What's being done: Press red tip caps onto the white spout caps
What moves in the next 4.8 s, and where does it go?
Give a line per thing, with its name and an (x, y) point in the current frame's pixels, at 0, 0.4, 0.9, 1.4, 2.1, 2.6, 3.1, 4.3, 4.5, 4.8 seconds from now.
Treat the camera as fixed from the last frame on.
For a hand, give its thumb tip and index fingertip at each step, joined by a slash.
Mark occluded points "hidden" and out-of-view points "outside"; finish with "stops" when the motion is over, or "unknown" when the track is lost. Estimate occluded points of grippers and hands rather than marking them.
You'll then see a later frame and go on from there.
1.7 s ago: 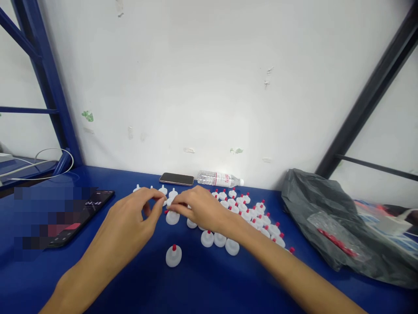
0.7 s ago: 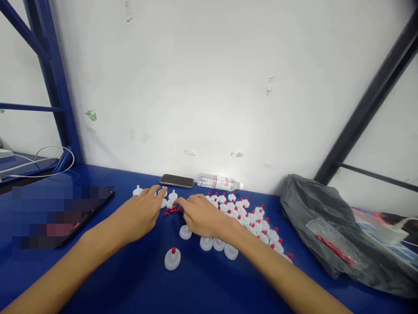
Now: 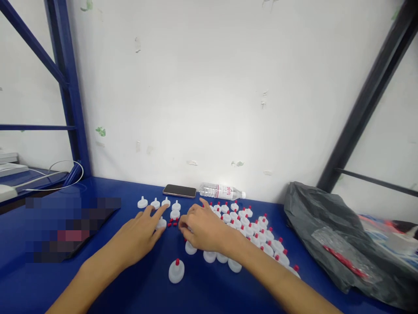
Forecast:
white spout cap: (161, 224) (159, 232) (165, 231) (170, 226) (170, 221) (173, 220) (172, 218) (240, 203) (245, 202) (241, 205)
left hand: (158, 229)/(164, 212) (156, 234)/(167, 230) (165, 233)/(174, 220) (172, 231)/(179, 217) (173, 226)/(177, 203) (176, 224)/(181, 200) (174, 222)/(180, 201) (168, 188)/(169, 187) (169, 191)/(168, 189) (175, 208)/(170, 206)
right hand: (183, 230)/(181, 232) (186, 240)/(184, 242) (191, 243)/(183, 247) (184, 211)/(183, 213) (174, 217)/(177, 215) (174, 217)/(167, 204) (171, 216)/(167, 205) (239, 187)/(243, 185) (241, 195)/(244, 191) (243, 196)/(246, 193)

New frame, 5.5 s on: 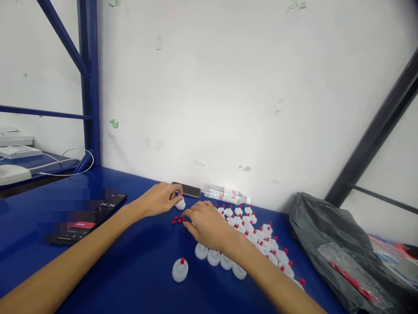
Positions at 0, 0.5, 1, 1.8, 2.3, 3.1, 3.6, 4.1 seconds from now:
white spout cap: (170, 212) (164, 212) (176, 200) (188, 197) (196, 198) (193, 198) (202, 194) (211, 203)
small red tip cap: hidden (185, 224) (187, 218) (195, 194) hidden hidden hidden hidden
left hand: (184, 200)/(179, 199) (170, 210)/(167, 206) (178, 204)/(179, 198) (194, 203)/(193, 194) (198, 204)/(201, 193) (195, 201)/(195, 194) (191, 200)/(193, 193) (180, 219)/(178, 218)
right hand: (184, 224)/(183, 221) (187, 226)/(186, 226) (189, 219)/(187, 220) (195, 195)/(194, 196) (194, 197)/(186, 193) (193, 196)/(196, 191) (206, 191)/(203, 193) (216, 199)/(212, 201)

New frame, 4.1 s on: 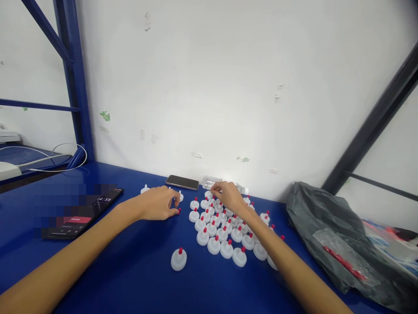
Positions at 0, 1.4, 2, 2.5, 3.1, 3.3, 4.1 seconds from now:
white spout cap: (180, 197) (180, 198) (178, 201) (188, 191) (195, 189) (196, 189) (198, 185)
small red tip cap: hidden hidden (180, 194) (188, 186) (193, 183) (193, 186) hidden
left hand: (177, 211)/(175, 210) (184, 197)/(183, 194) (186, 195)/(185, 193) (189, 187)/(190, 188) (193, 185)/(195, 184) (193, 187)/(195, 187) (193, 191)/(200, 189)
right hand: (214, 191)/(210, 193) (196, 195)/(195, 199) (189, 203)/(192, 195) (192, 196)/(194, 190) (192, 194)/(191, 186) (194, 193)/(189, 183) (194, 193)/(188, 183)

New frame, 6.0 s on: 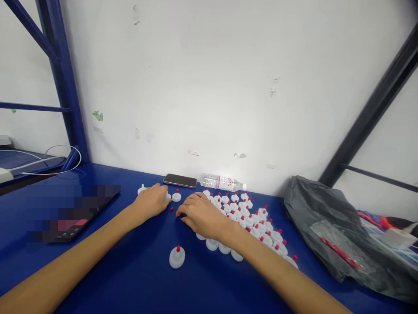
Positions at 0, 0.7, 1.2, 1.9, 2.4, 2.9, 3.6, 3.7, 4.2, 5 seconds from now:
white spout cap: (168, 196) (172, 185) (179, 188) (182, 190) (185, 189) (190, 188) (188, 188) (186, 192) (181, 207) (181, 207)
small red tip cap: (181, 215) (179, 216) (190, 186) (191, 187) (192, 187) hidden hidden hidden (182, 201) (182, 201)
small red tip cap: (171, 208) (171, 208) (171, 208) (171, 208) (171, 208) (171, 208) (171, 208) (171, 208) (171, 208) (171, 217)
left hand: (170, 199)/(166, 193) (176, 188)/(175, 181) (184, 191)/(182, 185) (188, 194)/(184, 187) (192, 195)/(189, 187) (192, 193)/(195, 184) (191, 192)/(194, 184) (191, 197)/(192, 190) (176, 184)/(174, 183) (168, 196)/(167, 190)
right hand: (182, 218)/(178, 218) (187, 213)/(182, 216) (194, 186)/(191, 187) (193, 187)/(192, 188) (190, 189)/(192, 184) (187, 191)/(180, 185) (187, 189)/(185, 181) (188, 189)/(189, 180) (191, 190)/(186, 189) (178, 215)/(173, 221)

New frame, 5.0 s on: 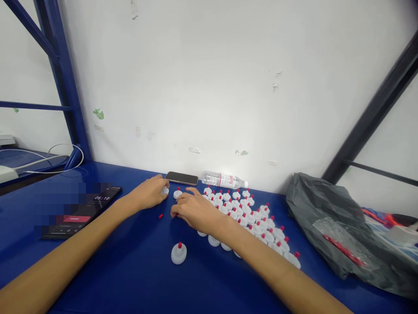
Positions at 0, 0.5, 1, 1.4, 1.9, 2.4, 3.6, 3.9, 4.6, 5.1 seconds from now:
white spout cap: (165, 189) (178, 186) (186, 185) (187, 186) (188, 185) (188, 185) (190, 186) (190, 187) (173, 191) (172, 202)
small red tip cap: (172, 215) (183, 200) (193, 186) (193, 186) (192, 185) (192, 185) hidden hidden hidden (172, 196)
left hand: (170, 194)/(169, 188) (180, 189)/(183, 185) (186, 194)/(194, 191) (186, 194)/(195, 191) (184, 191)/(194, 192) (184, 190)/(195, 192) (196, 186)/(195, 180) (196, 184)/(194, 180) (180, 191)/(178, 189) (159, 176)/(156, 175)
right hand: (180, 212)/(175, 218) (183, 208)/(180, 212) (195, 195)/(195, 194) (196, 195)/(197, 193) (196, 196)/(194, 192) (194, 194)/(192, 191) (187, 187)/(187, 174) (186, 184)/(186, 173) (199, 178)/(194, 174) (178, 216)/(158, 218)

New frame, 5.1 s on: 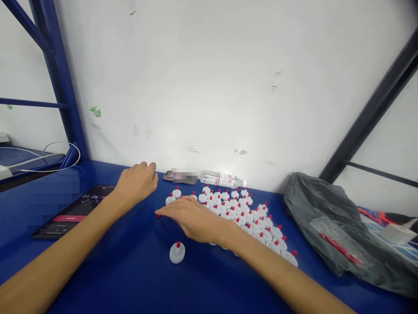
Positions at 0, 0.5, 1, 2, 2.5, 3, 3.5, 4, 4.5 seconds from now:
white spout cap: hidden hidden (166, 181) (173, 180) (182, 186) (181, 185) (185, 178) (189, 184) (189, 182)
small red tip cap: (159, 215) (160, 224) hidden hidden (192, 181) (192, 181) hidden hidden hidden
right hand: (176, 216)/(156, 217) (177, 220)/(160, 224) (187, 226)/(185, 219) (192, 214)/(185, 218) (194, 184)/(192, 183) (188, 182)/(193, 181) (193, 179)/(188, 173) (188, 184)/(180, 185) (186, 184)/(179, 183)

